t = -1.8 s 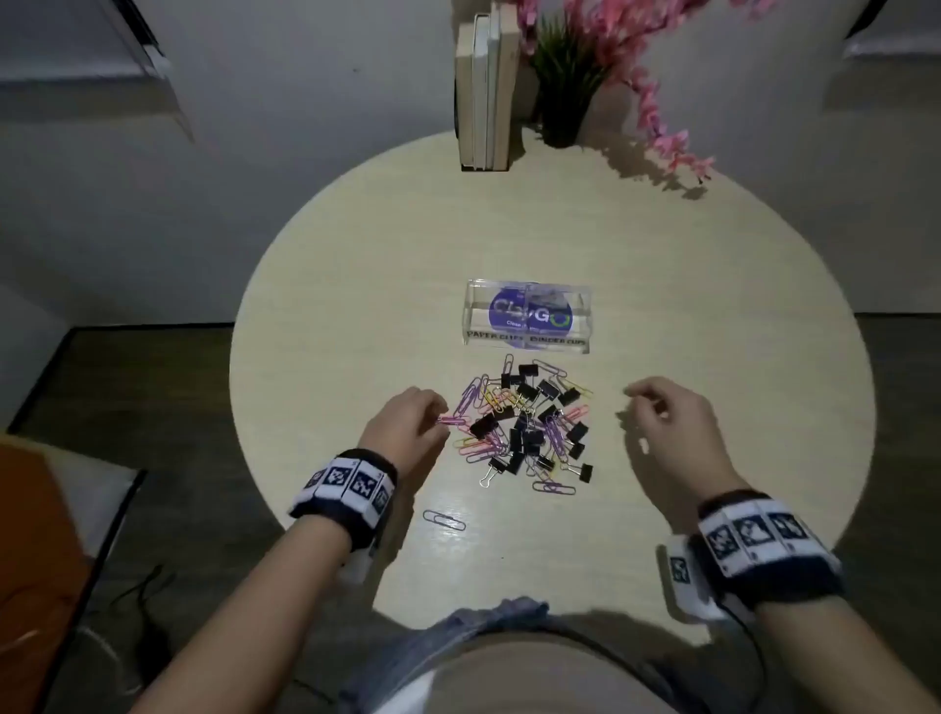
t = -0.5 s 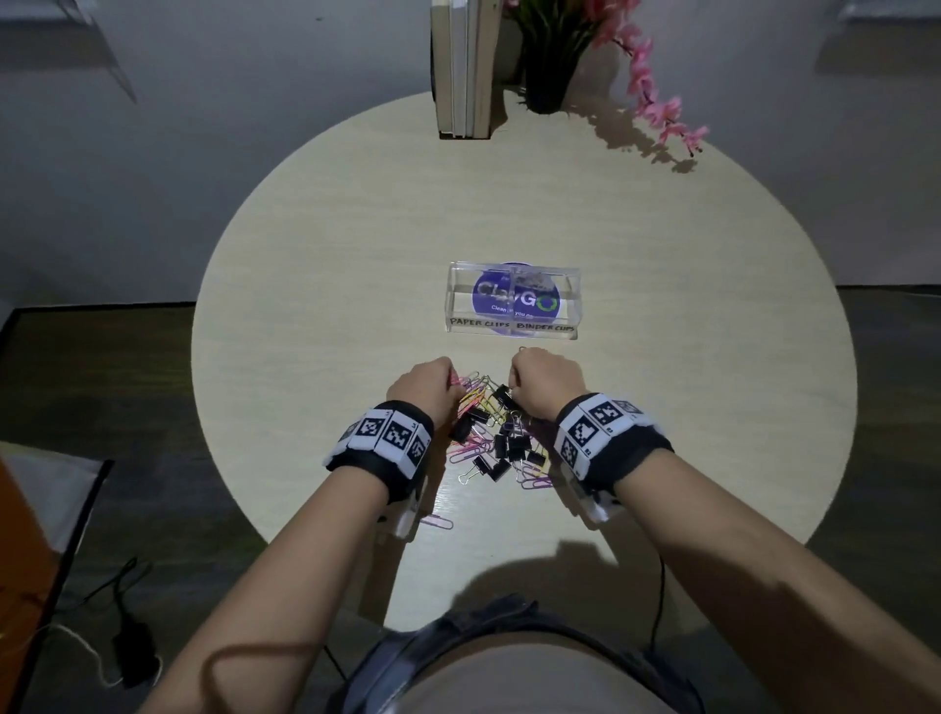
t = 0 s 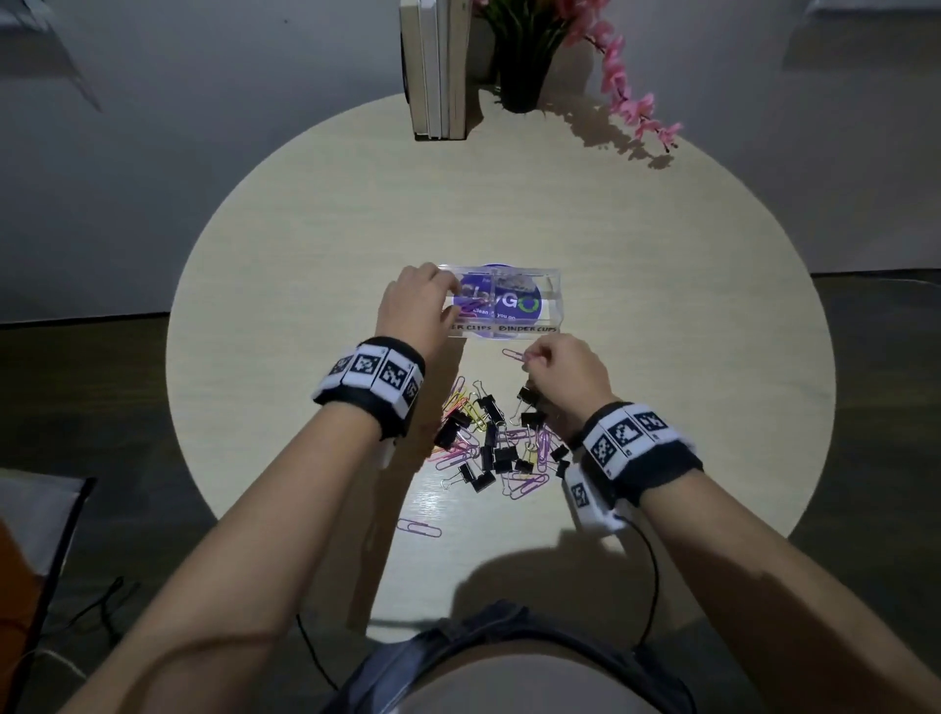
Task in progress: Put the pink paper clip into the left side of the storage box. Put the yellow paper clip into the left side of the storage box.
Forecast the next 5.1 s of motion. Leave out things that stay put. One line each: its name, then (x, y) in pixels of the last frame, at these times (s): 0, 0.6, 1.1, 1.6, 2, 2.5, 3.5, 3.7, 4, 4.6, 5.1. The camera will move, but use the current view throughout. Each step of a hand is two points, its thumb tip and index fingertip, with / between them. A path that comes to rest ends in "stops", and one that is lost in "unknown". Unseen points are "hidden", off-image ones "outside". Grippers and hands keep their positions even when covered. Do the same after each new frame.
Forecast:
yellow paper clip: hidden hidden (440, 327) (461, 308) (462, 308) (462, 308) (462, 308) hidden hidden hidden hidden
yellow paper clip: hidden hidden hidden (552, 382) (561, 377) (580, 391) (539, 390) (539, 396) (529, 333) (478, 308) hidden
pink paper clip: hidden hidden hidden (446, 437) (446, 437) (446, 437) (450, 323) (477, 289) (471, 307) hidden hidden
yellow paper clip: hidden hidden hidden hidden hidden hidden hidden hidden (476, 405) (473, 405) (481, 382)
large black binder clip: hidden hidden hidden hidden hidden (445, 425) (445, 425) (445, 425) (445, 425) (412, 412) (409, 416)
left hand: (459, 302)/(457, 292) (464, 399)/(459, 402) (446, 331)/(448, 333) (455, 328)/(453, 334) (463, 408)/(454, 403) (400, 400)/(410, 394) (445, 320)/(441, 320) (473, 287)/(469, 277) (446, 363)/(447, 357) (435, 418)/(433, 409) (442, 452)/(441, 440)
right hand: (535, 357)/(522, 362) (524, 366)/(529, 369) (492, 279)/(484, 277) (576, 376)/(557, 382) (566, 377)/(553, 375) (587, 402)/(585, 401) (551, 404)/(557, 392) (543, 409)/(556, 399) (529, 350)/(528, 349) (476, 370)/(475, 379) (486, 389)/(496, 388)

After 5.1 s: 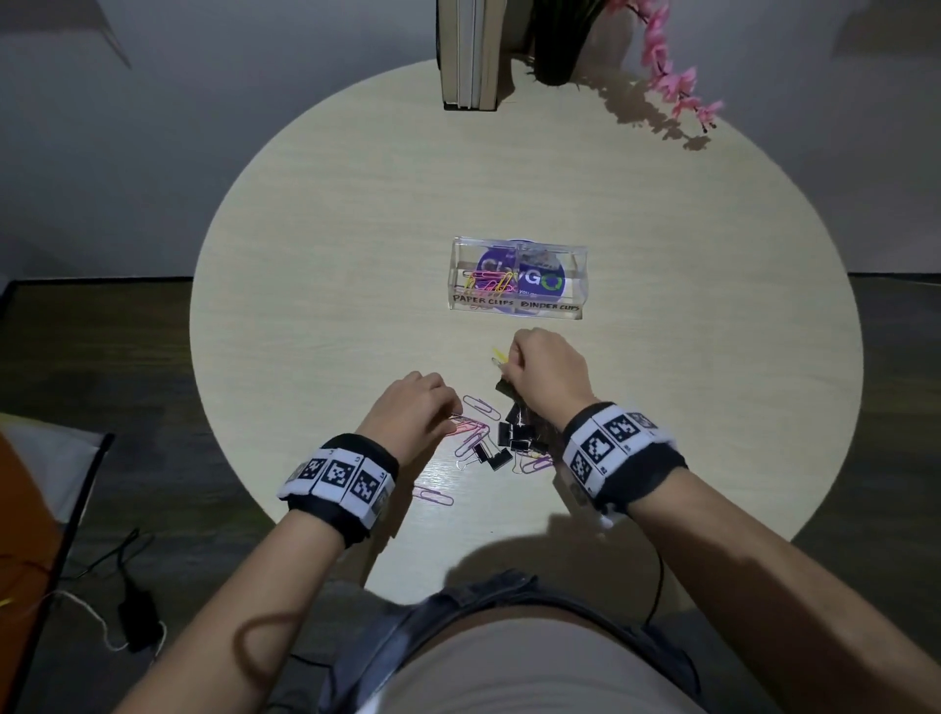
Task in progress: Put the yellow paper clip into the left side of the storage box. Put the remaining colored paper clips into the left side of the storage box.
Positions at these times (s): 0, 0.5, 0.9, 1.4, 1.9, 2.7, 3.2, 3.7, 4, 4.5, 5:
yellow paper clip: (500, 356) (469, 407) (487, 265) hidden hidden hidden hidden hidden hidden hidden hidden
purple paper clip: (470, 443) (460, 438) (457, 401) (481, 262) hidden hidden hidden hidden hidden hidden hidden
purple paper clip: (432, 496) (432, 496) (432, 496) (432, 496) (432, 496) (441, 500) (487, 262) hidden hidden hidden hidden
purple paper clip: (538, 464) (538, 464) (538, 464) (538, 464) (538, 464) (522, 462) (560, 351) (507, 247) hidden hidden hidden
purple paper clip: hidden hidden hidden hidden hidden (523, 401) (523, 401) (523, 401) (523, 401) (530, 405) (526, 355)
left hand: (458, 422)/(457, 411) (443, 429)/(440, 432) (444, 398)/(439, 404) (484, 250)/(478, 250) (433, 463)/(438, 443) (442, 506)/(429, 496) (483, 263)/(484, 258) (522, 396)/(526, 387) (513, 431)/(519, 424) (530, 400)/(529, 392) (529, 359)/(535, 351)
right hand: (505, 363)/(514, 363) (484, 404)/(485, 399) (492, 273)/(499, 276) (543, 322)/(530, 322) (518, 445)/(513, 426) (542, 461)/(533, 461) (562, 355)/(547, 351) (502, 241)/(500, 236) (580, 388)/(567, 399) (570, 442)/(574, 439) (558, 434)/(561, 441)

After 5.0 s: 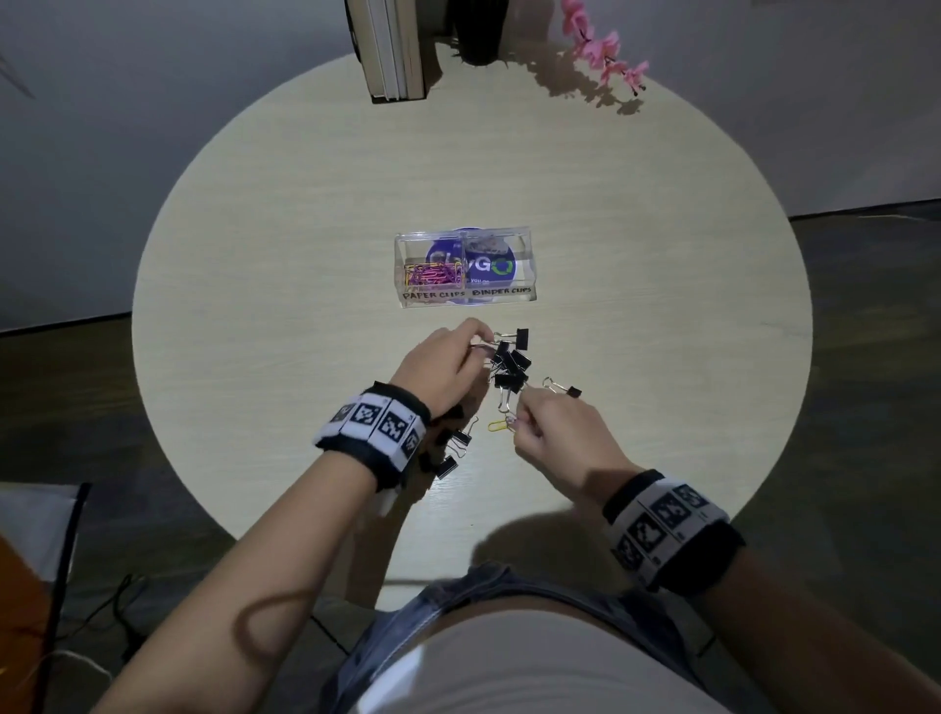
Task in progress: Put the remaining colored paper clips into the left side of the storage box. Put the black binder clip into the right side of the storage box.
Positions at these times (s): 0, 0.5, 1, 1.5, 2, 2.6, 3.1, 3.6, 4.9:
yellow and purple paper clips: (501, 424) (509, 443) (442, 244) hidden hidden hidden hidden hidden hidden
purple paper clip: (482, 345) (453, 358) (404, 251) hidden hidden hidden hidden hidden hidden
black binder clip: (522, 339) (522, 339) (521, 338) (521, 337) (541, 316) hidden hidden hidden hidden
black binder clip: hidden (517, 360) (517, 360) (517, 360) (517, 360) (520, 358) (499, 234) hidden hidden
black binder clip: hidden hidden (446, 360) (448, 345) (450, 331) (449, 365) (435, 356) (495, 237) hidden
black binder clip: hidden hidden hidden hidden (471, 374) (471, 374) (471, 374) (471, 374) (421, 388)
left hand: (485, 348)/(490, 339) (477, 383)/(464, 362) (387, 252)/(400, 249) (478, 342)/(472, 330) (447, 333)/(456, 329) (460, 375)/(455, 350) (456, 361)/(437, 360) (509, 246)/(493, 224) (425, 390)/(411, 378)
right hand: (524, 419)/(527, 425) (522, 439)/(521, 445) (449, 233)/(453, 235) (525, 323)/(524, 330) (551, 319)/(537, 321) (525, 357)/(532, 355) (506, 244)/(511, 243) (548, 274)/(529, 276) (509, 379)/(540, 391)

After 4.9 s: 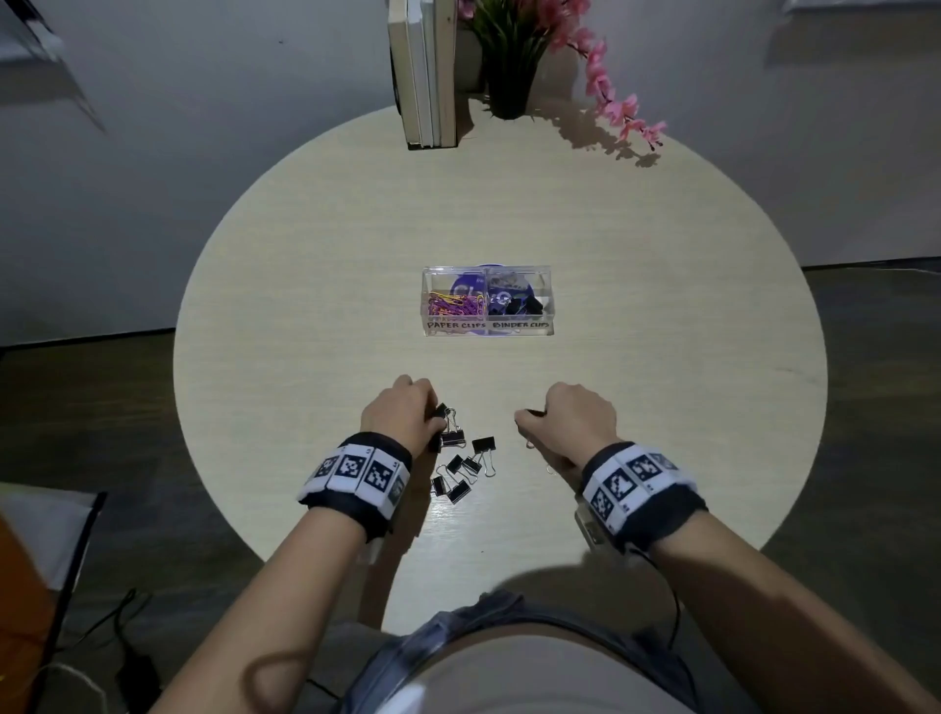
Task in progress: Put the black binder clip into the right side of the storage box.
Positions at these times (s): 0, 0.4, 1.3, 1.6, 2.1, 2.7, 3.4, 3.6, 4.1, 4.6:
large black binder clip: hidden hidden hidden hidden (447, 387) (447, 387) (447, 387) (447, 387) (517, 322) hidden
black binder clip: (440, 412) (462, 409) hidden hidden hidden hidden hidden hidden hidden hidden
black binder clip: (535, 415) (532, 262) hidden hidden hidden hidden hidden hidden hidden hidden
black binder clip: (570, 444) (570, 444) (570, 444) (574, 464) (568, 412) hidden hidden hidden hidden hidden
black binder clip: (453, 437) (453, 437) (453, 437) (490, 425) (492, 402) (432, 406) (362, 411) hidden hidden hidden
black binder clip: (484, 445) (484, 445) (484, 445) (484, 445) (484, 445) (496, 446) (385, 443) hidden hidden hidden
black binder clip: hidden hidden hidden hidden hidden hidden (436, 488) (436, 488) (435, 486) (464, 312)
left hand: (443, 415)/(430, 402) (460, 411)/(466, 397) (507, 324)/(517, 322) (485, 420)/(511, 416) (474, 406)/(494, 400) (504, 447)/(487, 425) (364, 399)/(373, 410) (370, 424)/(375, 434) (445, 501)/(426, 478) (493, 324)/(476, 320)
right hand: (525, 408)/(555, 422) (515, 265)/(539, 279) (580, 428)/(584, 422) (569, 452)/(572, 442) (562, 420)/(556, 411) (564, 350)/(553, 357) (525, 411)/(526, 425) (469, 380)/(445, 367) (504, 327)/(509, 316) (553, 331)/(545, 322)

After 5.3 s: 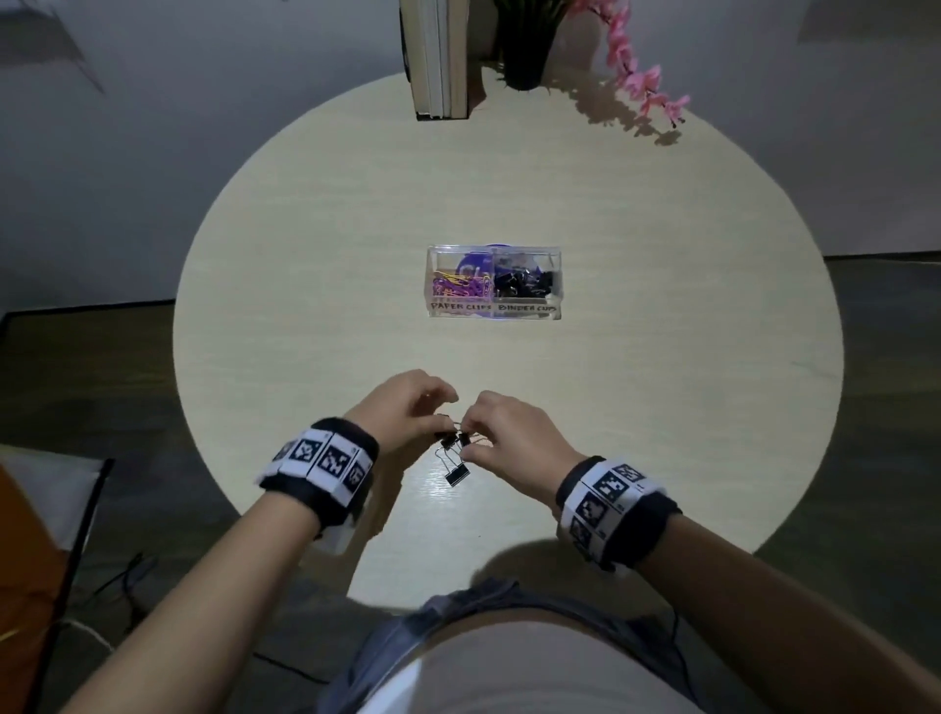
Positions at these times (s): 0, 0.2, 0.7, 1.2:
black binder clip: (443, 427) (444, 430) (407, 417) (418, 428)
black binder clip: (457, 474) (457, 474) (455, 475) (538, 283)
left hand: (449, 426)/(453, 406) (444, 429)/(440, 423) (418, 415)/(410, 413) (432, 437)/(417, 432)
right hand: (461, 446)/(465, 436) (474, 443)/(472, 433) (433, 475)/(467, 458) (521, 283)/(540, 281)

